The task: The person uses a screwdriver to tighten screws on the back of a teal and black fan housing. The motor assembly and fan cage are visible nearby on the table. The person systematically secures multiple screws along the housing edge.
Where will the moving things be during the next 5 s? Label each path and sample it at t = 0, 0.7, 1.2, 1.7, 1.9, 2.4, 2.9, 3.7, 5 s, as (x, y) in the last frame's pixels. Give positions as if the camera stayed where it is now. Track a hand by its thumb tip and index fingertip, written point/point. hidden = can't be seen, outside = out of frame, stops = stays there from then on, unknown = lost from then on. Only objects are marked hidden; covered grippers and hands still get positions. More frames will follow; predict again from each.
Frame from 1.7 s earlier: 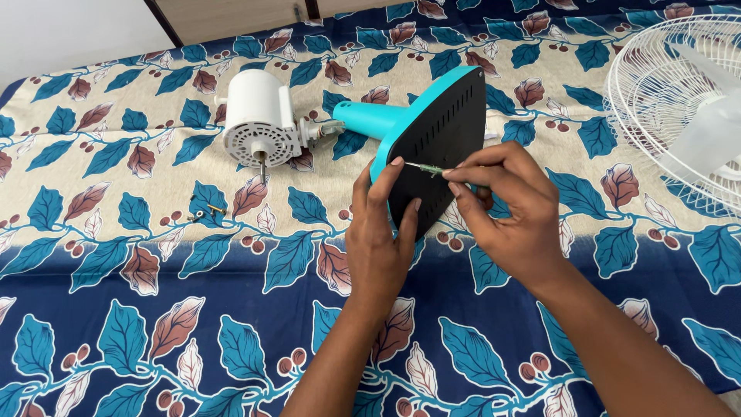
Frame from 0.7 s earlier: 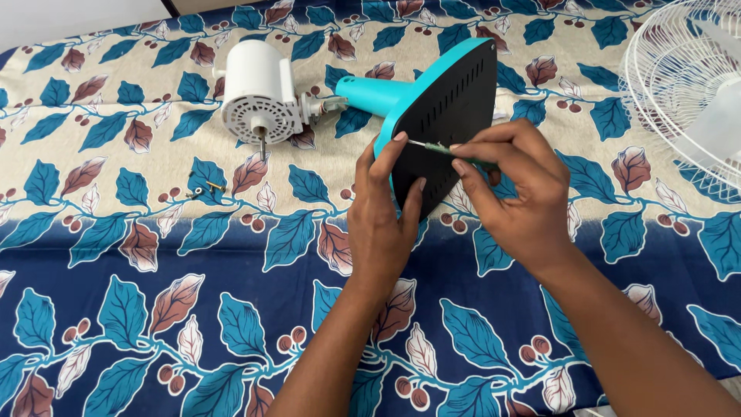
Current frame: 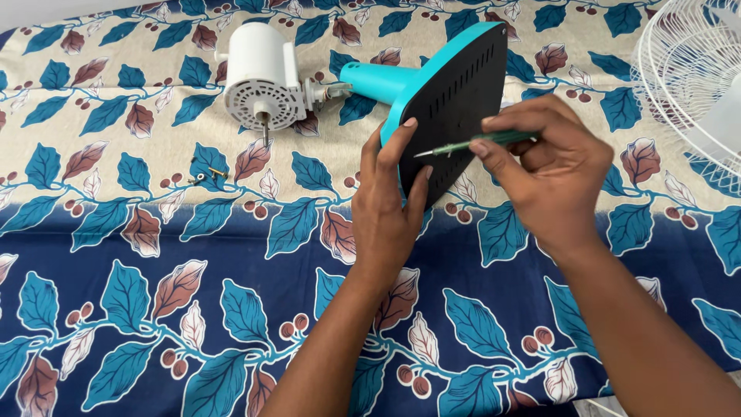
right hand: (480, 143)/(486, 122) (497, 136)/(496, 123) (497, 135)/(496, 120) (494, 137)/(492, 122) (498, 133)/(495, 121) (497, 132)/(490, 123) (494, 134)/(492, 121) (484, 144)/(474, 130) (479, 144)/(474, 130)

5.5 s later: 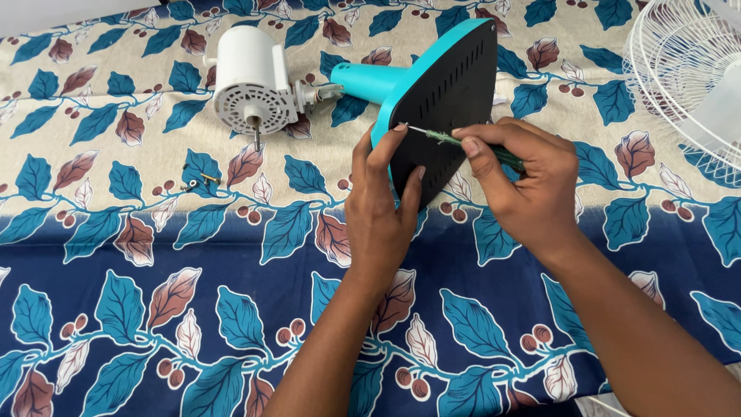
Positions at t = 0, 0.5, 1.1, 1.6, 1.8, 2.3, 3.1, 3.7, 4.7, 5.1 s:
teal and black fan base: (439, 100) (440, 98) (440, 98) (440, 99) (440, 99) (440, 103) (442, 96) (424, 115) (389, 118) (392, 93)
green-handled screwdriver: (465, 144) (466, 139) (459, 136) (458, 138) (458, 140) (473, 142) (423, 134) (588, 98) (596, 104) (498, 144)
small silver screw: (405, 125) (403, 125) (402, 124) (401, 124) (402, 125) (527, 128) stops
small silver screw: hidden hidden hidden hidden hidden hidden hidden (490, 140) (464, 162) (456, 132)
left hand: (419, 168)/(395, 126) (420, 167)/(396, 125) (421, 168)/(376, 119) (420, 168)/(375, 117) (419, 168)/(376, 118) (420, 171)/(375, 121) (419, 173)/(377, 122) (381, 154)/(324, 112) (379, 166)/(333, 139) (368, 129)/(344, 127)
right hand: (467, 142)/(461, 135) (467, 141)/(460, 129) (460, 147)/(459, 128) (457, 152)/(457, 130) (456, 151)/(455, 133) (448, 159)/(452, 144) (409, 135)/(410, 122) (556, 113)/(562, 109) (573, 99)/(565, 105) (505, 148)/(488, 145)

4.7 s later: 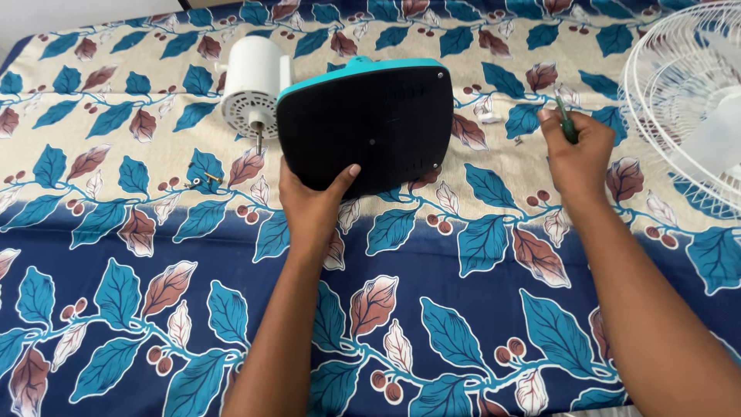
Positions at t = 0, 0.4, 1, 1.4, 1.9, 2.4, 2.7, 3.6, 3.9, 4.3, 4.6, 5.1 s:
teal and black fan base: (368, 125) (375, 104) (316, 88) (323, 85) (343, 84) (350, 85) (355, 82) (364, 85) (364, 84) (377, 85) stops
green-handled screwdriver: (565, 118) (473, 153) (463, 151) (458, 148) (466, 145) (466, 148) (467, 148) (463, 151) (464, 152) (463, 157) (461, 159) (462, 151)
small silver screw: (437, 167) (434, 141) (411, 106) (416, 108) (430, 116) (432, 120) (434, 121) (433, 129) (433, 129) (431, 138) stops
left hand: (358, 168)/(318, 143) (352, 135)/(333, 134) (323, 138)/(336, 124) (361, 130)/(359, 117) (378, 133)/(363, 120) (382, 133)/(366, 120) stops
right hand: (543, 113)/(538, 119) (480, 157)/(465, 154) (461, 158)/(453, 148) (460, 158)/(451, 142) (467, 151)/(459, 141) (467, 154)/(458, 144) (468, 154)/(458, 144) (460, 155)/(454, 151) (460, 157)/(452, 153) (456, 160)/(451, 157) (456, 164)/(456, 152) (463, 161)/(454, 146)

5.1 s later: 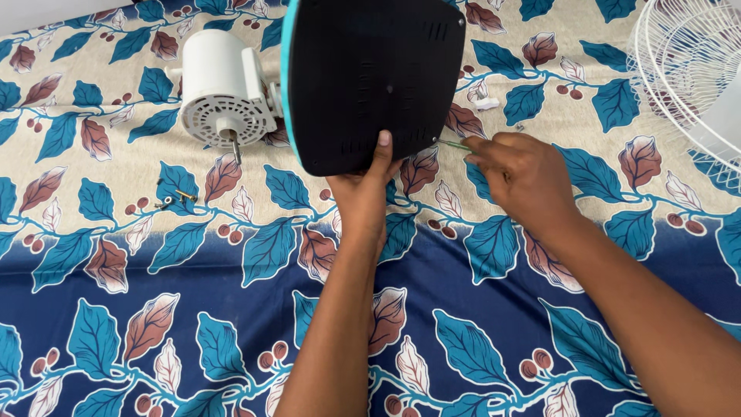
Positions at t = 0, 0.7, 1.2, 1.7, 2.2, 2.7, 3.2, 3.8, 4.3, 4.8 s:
teal and black fan base: (373, 79) (363, 78) (362, 80) (363, 79) (360, 80) (349, 71) (350, 75) (349, 74) (358, 68) (370, 67)
green-handled screwdriver: (475, 151) (477, 153) (480, 150) (478, 150) (459, 170) (450, 178) (453, 171) stops
small silver screw: (435, 139) (440, 131) (439, 132) (439, 131) (418, 156) (411, 152) (409, 154) (407, 150) (408, 153) (410, 155)
left hand: (388, 135)/(359, 122) (382, 129)/(355, 123) (383, 130)/(357, 124) (384, 131)/(359, 123) (375, 133)/(361, 117) (403, 139)/(395, 138) (403, 137)/(397, 139) (401, 135)/(399, 140) (391, 129)/(398, 134) (396, 129)/(394, 134)
right hand: (477, 162)/(466, 144) (469, 153)/(472, 152) (475, 151)/(473, 152) (472, 152)/(469, 147) (453, 171)/(448, 167) (443, 185)/(435, 180) (450, 178)/(442, 170) (445, 177)/(435, 165) (447, 176)/(437, 163) (467, 179)/(440, 160)

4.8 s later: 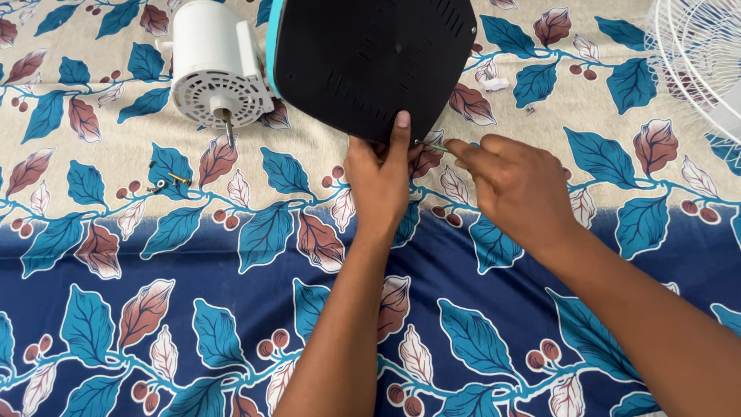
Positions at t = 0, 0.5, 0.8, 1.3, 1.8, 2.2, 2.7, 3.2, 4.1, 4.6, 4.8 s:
teal and black fan base: (375, 46) (374, 45) (375, 47) (389, 52) (388, 49) (390, 50) stops
left hand: (402, 113)/(399, 119) (402, 114)/(396, 117) (404, 114)/(394, 118) (409, 115)/(400, 120) (410, 115)/(403, 121) (414, 117)/(403, 123) (410, 117)/(399, 120) (412, 118)/(399, 121) stops
right hand: (476, 166)/(448, 146) (450, 160)/(441, 156) (462, 158)/(444, 160) (456, 172)/(451, 155) (476, 174)/(448, 150) (457, 173)/(448, 157) (464, 167)/(444, 153) (459, 170)/(448, 154) stops

